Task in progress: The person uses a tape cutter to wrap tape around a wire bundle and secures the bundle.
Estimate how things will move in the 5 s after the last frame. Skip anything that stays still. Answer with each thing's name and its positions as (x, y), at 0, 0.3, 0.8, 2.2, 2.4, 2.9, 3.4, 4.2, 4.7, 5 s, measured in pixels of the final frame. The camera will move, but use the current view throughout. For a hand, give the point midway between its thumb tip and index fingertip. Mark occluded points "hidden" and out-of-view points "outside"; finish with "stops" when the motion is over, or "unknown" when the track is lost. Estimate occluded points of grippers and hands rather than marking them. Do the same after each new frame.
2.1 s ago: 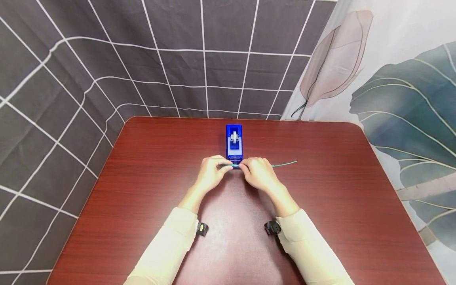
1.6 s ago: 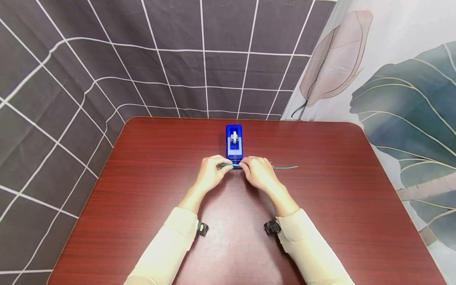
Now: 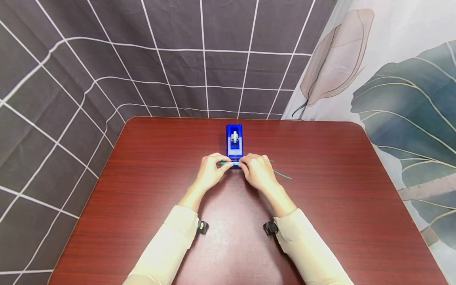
left hand: (235, 163) (234, 163) (232, 161) (239, 154) (239, 153) (239, 154) (237, 152) (241, 164) stops

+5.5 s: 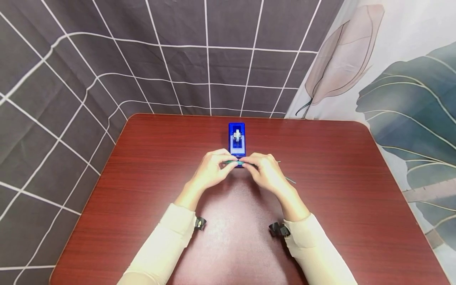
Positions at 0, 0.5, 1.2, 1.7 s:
green wire bundle: (242, 162) (240, 167) (238, 179) (238, 186)
left hand: (240, 163) (239, 167) (232, 182) (231, 186)
right hand: (244, 163) (243, 167) (243, 179) (244, 185)

